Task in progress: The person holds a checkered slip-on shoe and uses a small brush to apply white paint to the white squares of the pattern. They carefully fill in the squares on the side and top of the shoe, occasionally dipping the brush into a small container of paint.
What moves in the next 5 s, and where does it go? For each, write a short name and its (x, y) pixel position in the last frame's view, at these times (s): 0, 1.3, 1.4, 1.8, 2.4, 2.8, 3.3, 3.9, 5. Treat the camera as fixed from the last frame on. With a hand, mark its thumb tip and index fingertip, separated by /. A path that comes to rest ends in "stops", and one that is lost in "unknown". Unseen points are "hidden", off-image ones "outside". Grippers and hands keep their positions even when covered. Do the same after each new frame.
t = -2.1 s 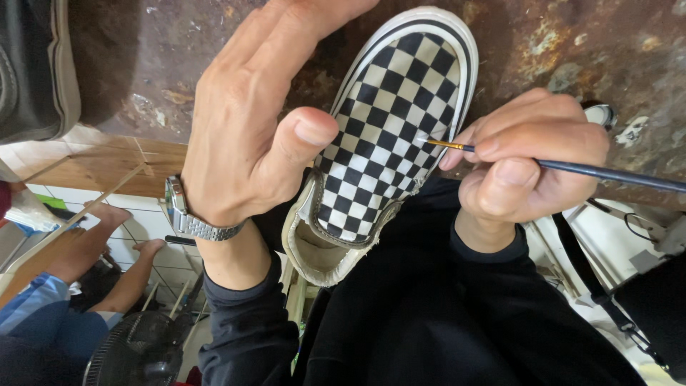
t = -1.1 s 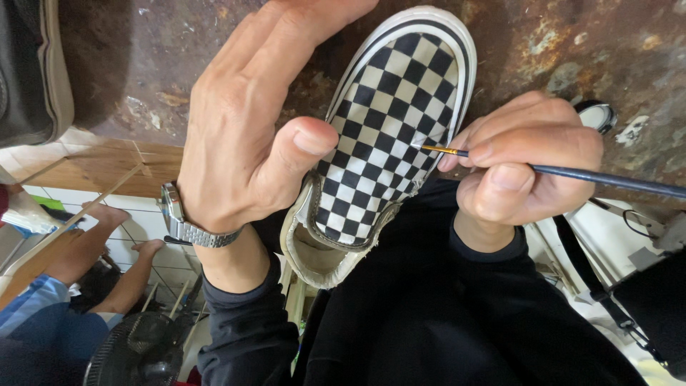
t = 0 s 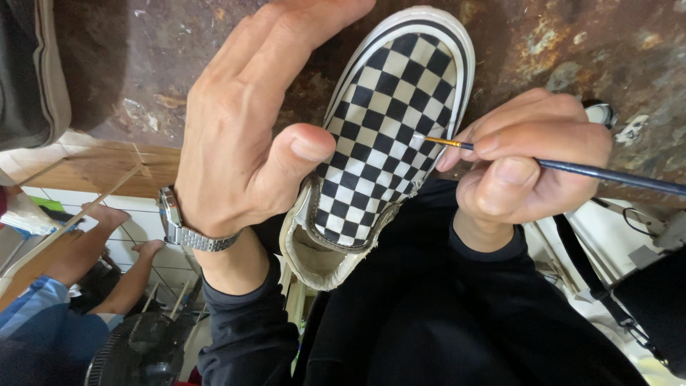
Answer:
right hand: (518, 162)/(491, 139) (515, 150)/(484, 144) (517, 151)/(494, 138) (521, 130)/(491, 141) (528, 125)/(496, 140) (521, 143)/(496, 139) (517, 145)/(489, 145) (527, 144)/(502, 138) (523, 137)/(497, 140)

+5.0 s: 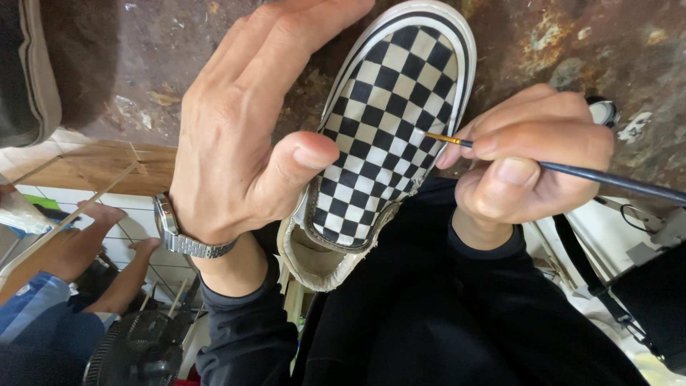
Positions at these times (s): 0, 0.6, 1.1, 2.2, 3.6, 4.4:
black-and-white checkered slip-on shoe: (377, 144) (377, 145) (376, 145) (376, 146) (370, 199) (389, 263)
thin blue-handled paintbrush: (557, 167) (553, 169) (552, 170) (551, 172) (657, 300) outside
left hand: (315, 157)/(359, 10) (314, 160)/(359, 9) (315, 158)/(359, 11) (311, 161)/(356, 14) (327, 262)/(273, 207) (362, 271)/(341, 249)
right hand: (526, 136)/(500, 139) (521, 160)/(495, 145) (520, 165)/(497, 143) (516, 158)/(496, 148) (595, 273)/(557, 235) (648, 130)/outside

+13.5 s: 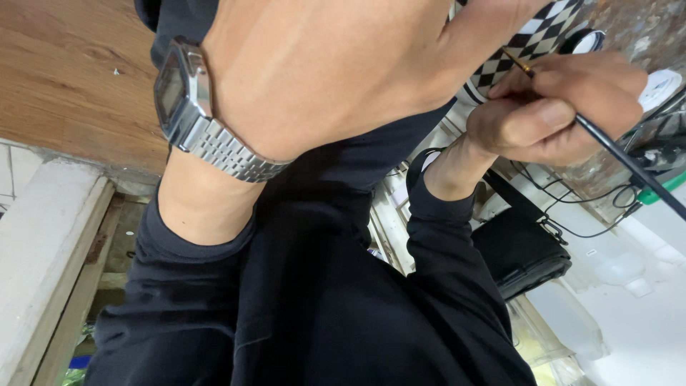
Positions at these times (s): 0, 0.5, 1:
thin blue-handled paintbrush: (600, 137) (602, 148) (685, 180)
right hand: (581, 91)/(551, 83) (579, 98)/(553, 92) (678, 157)/(649, 116)

